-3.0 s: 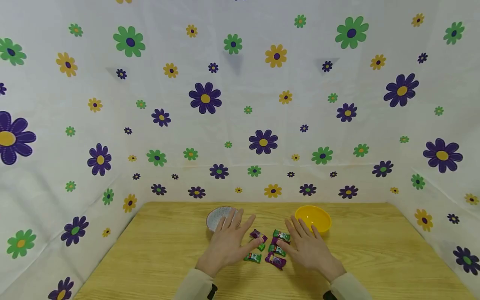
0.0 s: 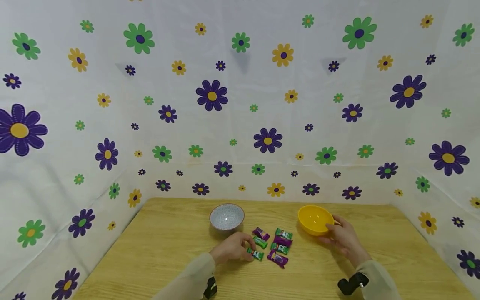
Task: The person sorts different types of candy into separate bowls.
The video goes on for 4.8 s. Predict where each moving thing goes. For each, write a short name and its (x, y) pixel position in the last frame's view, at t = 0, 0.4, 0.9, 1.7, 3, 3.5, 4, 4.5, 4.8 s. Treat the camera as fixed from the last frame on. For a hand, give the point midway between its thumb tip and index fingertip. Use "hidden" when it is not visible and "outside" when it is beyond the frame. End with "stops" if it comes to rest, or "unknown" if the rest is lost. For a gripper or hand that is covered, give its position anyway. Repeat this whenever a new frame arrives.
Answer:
green wrapped candy: (256, 254) (256, 254) (261, 246) (279, 227) (309, 218) (317, 226) stops
left hand: (246, 248) (247, 247) (252, 242) (269, 223) (297, 215) (290, 212) (276, 213) (265, 219) (259, 220)

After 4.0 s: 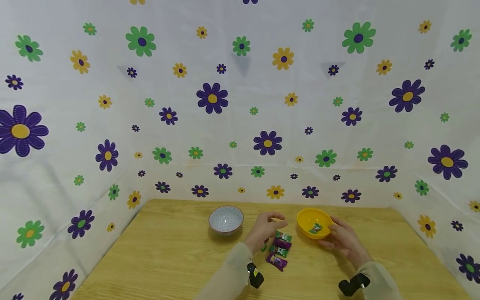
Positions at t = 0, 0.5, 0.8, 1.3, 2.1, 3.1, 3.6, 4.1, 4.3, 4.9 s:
green wrapped candy: (264, 247) (264, 247) (264, 247) (264, 247) (260, 244) (259, 250) (259, 249) (268, 244) (270, 239) (284, 230)
left hand: (276, 215) (264, 221) (258, 223) (251, 230) (251, 237) (250, 244) (251, 243) (258, 238) (260, 235) (273, 227)

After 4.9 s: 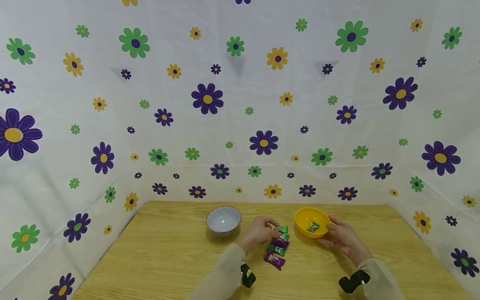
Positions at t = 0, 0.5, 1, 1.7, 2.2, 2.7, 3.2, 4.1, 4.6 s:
green wrapped candy: (281, 229) (293, 223) (303, 224) (311, 227) stops
left hand: (271, 226) (282, 220) (291, 220) (297, 216) (287, 214) (274, 215) (268, 222) (266, 237) (267, 242)

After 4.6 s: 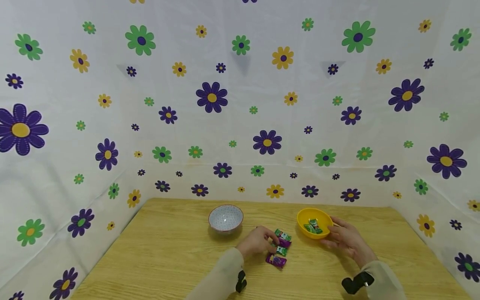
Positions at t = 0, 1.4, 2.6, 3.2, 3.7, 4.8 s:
green wrapped candy: (280, 251) (278, 250) (282, 233) (294, 222) (307, 221) (313, 226)
left hand: (268, 241) (266, 245) (271, 228) (283, 219) (294, 216) (281, 213)

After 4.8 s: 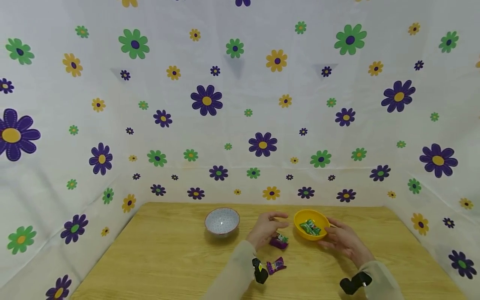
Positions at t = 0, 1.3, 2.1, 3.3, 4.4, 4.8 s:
green wrapped candy: (281, 238) (281, 238) (280, 237) (281, 233) (290, 219) (298, 218)
left hand: (278, 215) (269, 223) (269, 230) (271, 226) (278, 214) (285, 214)

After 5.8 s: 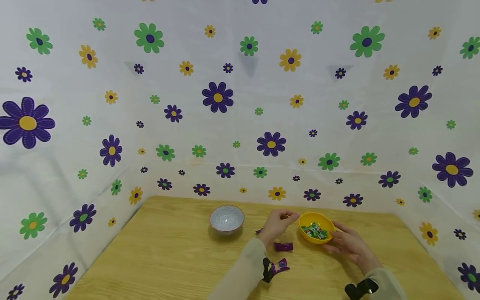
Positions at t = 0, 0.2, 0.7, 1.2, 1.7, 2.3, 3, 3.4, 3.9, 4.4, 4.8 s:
left hand: (287, 211) (283, 209) (272, 210) (258, 209) (245, 207) (222, 200) (204, 205) (207, 209) stops
right hand: (318, 222) (319, 222) (319, 222) (319, 222) (319, 222) (319, 221) (322, 221) (324, 220) (309, 225) (290, 235) (277, 246)

